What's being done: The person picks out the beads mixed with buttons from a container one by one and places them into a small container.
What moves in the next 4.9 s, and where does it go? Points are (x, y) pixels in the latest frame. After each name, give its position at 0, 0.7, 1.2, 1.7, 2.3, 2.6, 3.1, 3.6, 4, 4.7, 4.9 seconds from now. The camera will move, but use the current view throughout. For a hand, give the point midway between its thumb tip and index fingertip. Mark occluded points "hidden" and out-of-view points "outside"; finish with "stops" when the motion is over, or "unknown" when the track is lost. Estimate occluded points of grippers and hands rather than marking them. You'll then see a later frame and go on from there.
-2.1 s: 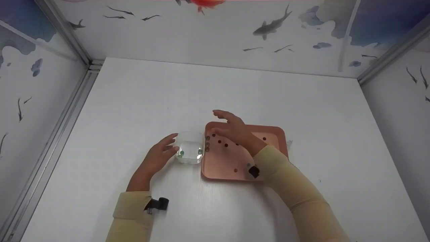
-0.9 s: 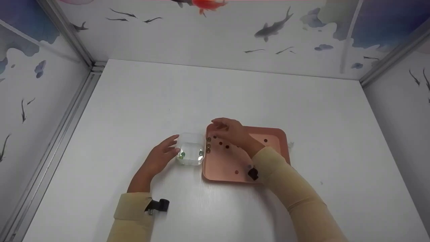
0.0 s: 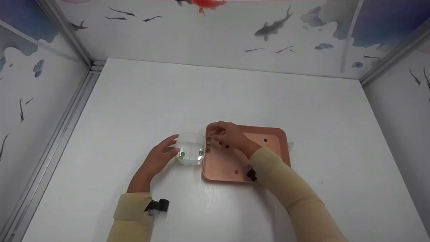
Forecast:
green glass bead: (209, 139) (209, 139) (209, 139) (209, 139) (209, 139) (208, 139) (209, 138) (210, 135) (211, 133) (214, 128) (213, 127)
right hand: (213, 133) (212, 138) (212, 138) (212, 138) (213, 137) (212, 136) (213, 135) (213, 132) (214, 131) (217, 125) (217, 124)

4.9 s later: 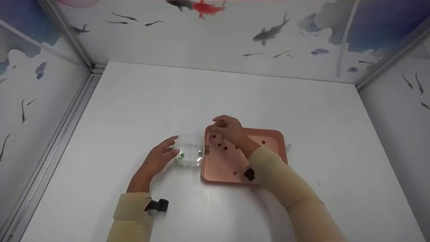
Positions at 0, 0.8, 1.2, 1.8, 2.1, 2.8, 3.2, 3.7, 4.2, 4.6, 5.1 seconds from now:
green glass bead: (212, 128) (212, 126) (211, 127) (208, 128) (207, 130) (204, 132) (202, 134) (197, 137) (193, 140) (190, 143) (189, 145)
right hand: (216, 126) (217, 123) (216, 124) (213, 127) (211, 128) (208, 130) (206, 132) (201, 136) (196, 138) (194, 140) (192, 142)

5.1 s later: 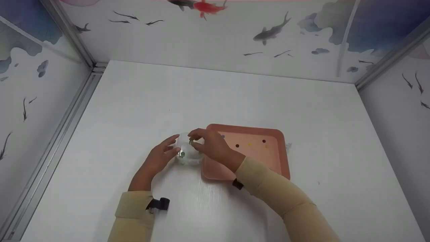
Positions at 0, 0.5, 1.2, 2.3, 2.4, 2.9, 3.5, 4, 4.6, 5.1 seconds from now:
right hand: (193, 141) (192, 142) (192, 142) (193, 138) (194, 138) (199, 135) (207, 132) (212, 131) stops

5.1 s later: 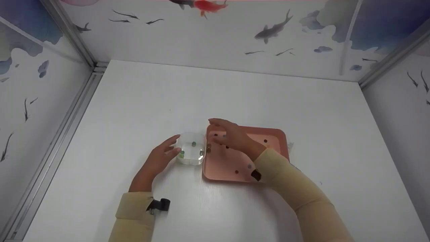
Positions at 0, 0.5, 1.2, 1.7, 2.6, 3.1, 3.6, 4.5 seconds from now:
right hand: (214, 130) (214, 130) (212, 135) (211, 138) (211, 140) stops

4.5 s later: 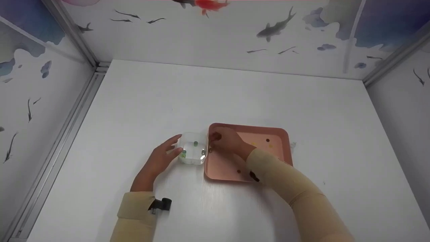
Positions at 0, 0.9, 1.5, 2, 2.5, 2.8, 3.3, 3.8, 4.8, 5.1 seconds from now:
green glass bead: (210, 144) (213, 136) (216, 131) (216, 127) (216, 126) (216, 126) (215, 128) (210, 131) (199, 138) (197, 140)
right hand: (213, 141) (215, 133) (218, 128) (219, 125) (219, 124) (220, 124) (219, 126) (214, 130) (203, 137) (200, 138)

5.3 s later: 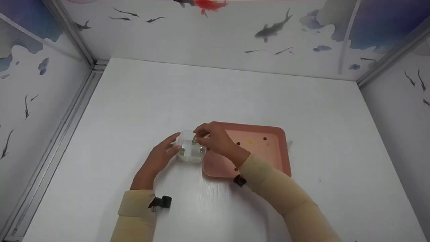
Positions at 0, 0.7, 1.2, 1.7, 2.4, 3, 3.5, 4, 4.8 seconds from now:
green glass bead: (195, 138) (193, 141) (192, 142) (191, 142) (192, 143) (186, 143) stops

